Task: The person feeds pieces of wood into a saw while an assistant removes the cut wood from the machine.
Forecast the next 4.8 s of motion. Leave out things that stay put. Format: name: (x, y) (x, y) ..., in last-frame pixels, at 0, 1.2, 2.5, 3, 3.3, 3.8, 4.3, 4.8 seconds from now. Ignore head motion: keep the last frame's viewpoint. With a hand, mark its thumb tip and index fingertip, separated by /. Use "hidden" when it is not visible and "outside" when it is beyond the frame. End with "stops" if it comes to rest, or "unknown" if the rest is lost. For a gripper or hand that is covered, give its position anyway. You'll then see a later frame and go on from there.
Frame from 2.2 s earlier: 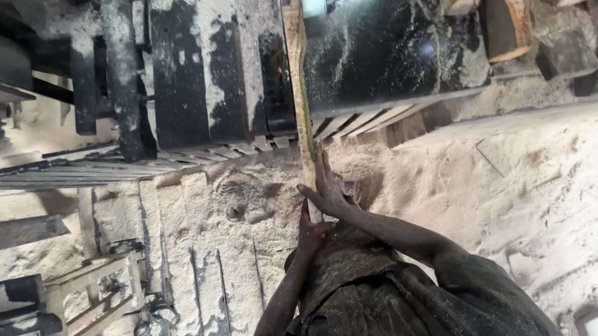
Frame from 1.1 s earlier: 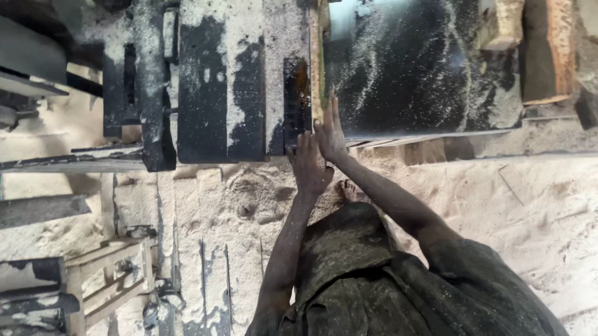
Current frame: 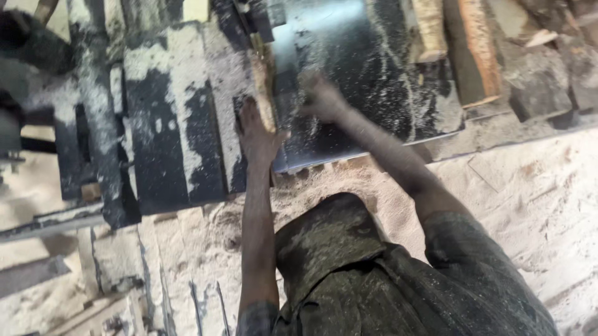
pale speckled plank: (426, 28) (291, 184) (283, 114) (275, 93) (264, 87) stops
long orange-streaked plank: (472, 50) (472, 50) (472, 50) (472, 50) (470, 37) (365, 184) (342, 297) (324, 307)
left hand: (289, 133)/(250, 104) (329, 292)/(296, 242) (299, 187)/(274, 158) (281, 143)/(265, 129) (290, 175)/(260, 153) (349, 292)/(342, 260) outside outside
right hand: (299, 112)/(300, 71) (305, 273)/(331, 224) (296, 139)/(299, 123) (333, 104)/(345, 57) (452, 89)/(499, 51) (363, 267)/(355, 239) (334, 329)/(354, 288) outside/(332, 312)

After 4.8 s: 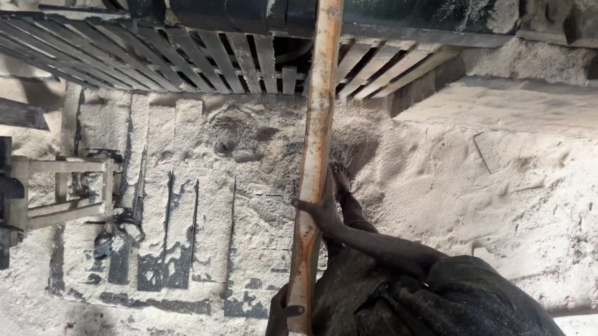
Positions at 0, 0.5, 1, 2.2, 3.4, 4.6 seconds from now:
long orange-streaked plank: (316, 159) (293, 136) (289, 99) outside outside outside
left hand: (302, 309)/(300, 281) (282, 274)/(285, 249) (279, 233)/(285, 211) (285, 125)/(284, 103) outside (315, 67)/(284, 28)
right hand: (295, 203)/(324, 166) (281, 172)/(316, 137) (280, 116)/(311, 89) (304, 133)/(310, 70) outside (288, 16)/outside

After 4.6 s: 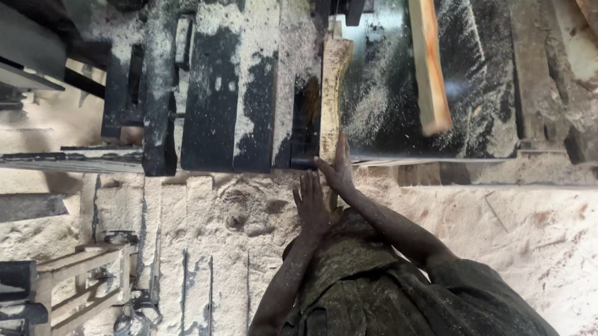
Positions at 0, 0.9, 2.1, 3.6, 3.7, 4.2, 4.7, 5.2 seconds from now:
pale speckled plank: (333, 112) (329, 102) (324, 64) hidden hidden hidden hidden hidden
long orange-streaked plank: (430, 63) (430, 63) (385, 133) (323, 189) (327, 181) (327, 140) (334, 122) (348, 104)
left hand: (344, 200)/(313, 170) (328, 187)/(319, 171) (380, 230)/(367, 202) (323, 291)/(304, 267) (338, 285)/(314, 255) (328, 252)/(314, 223) (332, 217)/(314, 188) (323, 211)/(322, 195)
right hand: (315, 156)/(344, 129) (325, 180)/(336, 155) (357, 185)/(387, 156) (307, 241)/(338, 201) (311, 229)/(345, 191) (304, 184)/(341, 153) (306, 141)/(339, 121) (322, 199)/(334, 175)

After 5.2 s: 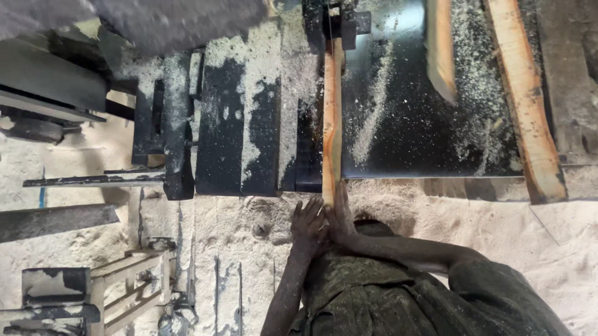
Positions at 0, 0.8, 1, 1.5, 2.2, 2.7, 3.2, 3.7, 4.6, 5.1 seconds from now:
long orange-streaked plank: (332, 121) (330, 101) (329, 96) (315, 72) (328, 56) hidden hidden hidden hidden hidden
wide orange plank with dark spots: (525, 98) (525, 98) (525, 98) (525, 98) (525, 98) (525, 98) (525, 98) (525, 98) (500, 87) (382, 129)
narrow orange strip with pointed end: (441, 49) (441, 49) (441, 49) (441, 49) (331, 161) (327, 132) (338, 128) (333, 121) (328, 86) (345, 61)
left hand: (328, 221)/(326, 205) (321, 189)/(322, 169) (318, 170)/(319, 159) (297, 123)/(299, 110) (353, 251)/(339, 229) (338, 215)/(331, 197) (341, 225)/(322, 208) (332, 215)/(324, 195) (333, 144)/(321, 119) (325, 228)/(320, 213)
right hand: (326, 209)/(337, 185) (325, 168)/(337, 147) (320, 154)/(328, 148) (393, 93)/(428, 56) (320, 214)/(344, 181) (307, 174)/(338, 142) (333, 199)/(339, 178) (326, 193)/(330, 177) (490, 161)/(535, 140) (353, 233)/(345, 219)

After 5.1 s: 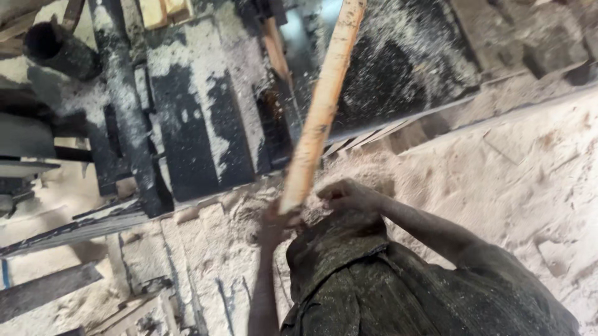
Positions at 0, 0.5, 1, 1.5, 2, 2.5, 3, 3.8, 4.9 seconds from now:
wide orange plank with dark spots: (324, 103) (256, 97) (237, 89) (198, 49) outside outside outside hidden hidden
bark-covered log: hidden hidden hidden hidden outside outside (460, 59) (345, 166) (296, 164)
left hand: (301, 211)/(294, 199) (174, 175)/(160, 179) (172, 139)/(161, 149) (150, 109)/(149, 123) (352, 141)/(338, 127) (363, 121)/(344, 103) (361, 146)/(355, 132) (357, 252)/(326, 229) (324, 245)/(324, 237)
right hand: (326, 208)/(316, 197) (234, 163)/(252, 121) (222, 121)/(246, 87) (279, 176)/(264, 138) outside (527, 38)/outside (434, 136)/(435, 137) (334, 219)/(345, 189) (303, 197)/(315, 173)

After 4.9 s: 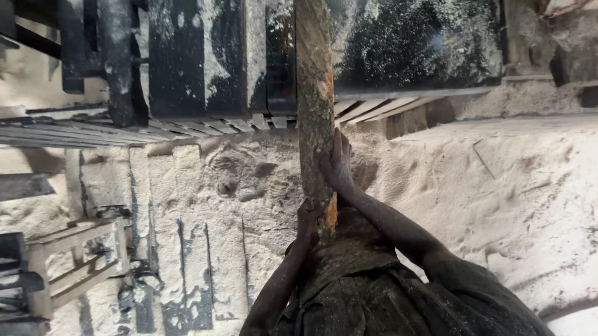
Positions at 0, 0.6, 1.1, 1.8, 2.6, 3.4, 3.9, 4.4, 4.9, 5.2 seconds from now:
bark-covered log: (317, 117) (308, 66) (307, 57) outside outside hidden hidden hidden hidden hidden
thin tapered bark slab: hidden hidden hidden hidden (410, 4) (312, 111) (312, 38) (313, 0) (296, 15) (302, 24)
left hand: (324, 207)/(324, 200) (314, 163)/(306, 141) (316, 114)/(308, 88) (311, 65)/(300, 54) (329, 171)/(308, 140) (327, 222)/(321, 208) (319, 168)/(299, 137) (319, 110)/(301, 70) (302, 88)/(274, 53) (301, 87)/(278, 60)
right hand: (318, 154)/(338, 130) (311, 100)/(330, 81) (315, 48)/(330, 31) outside (395, 6)/outside (298, 177)/(326, 146) (294, 113)/(325, 90) (289, 40)/(324, 20) (359, 61)/(385, 24) (515, 1)/outside

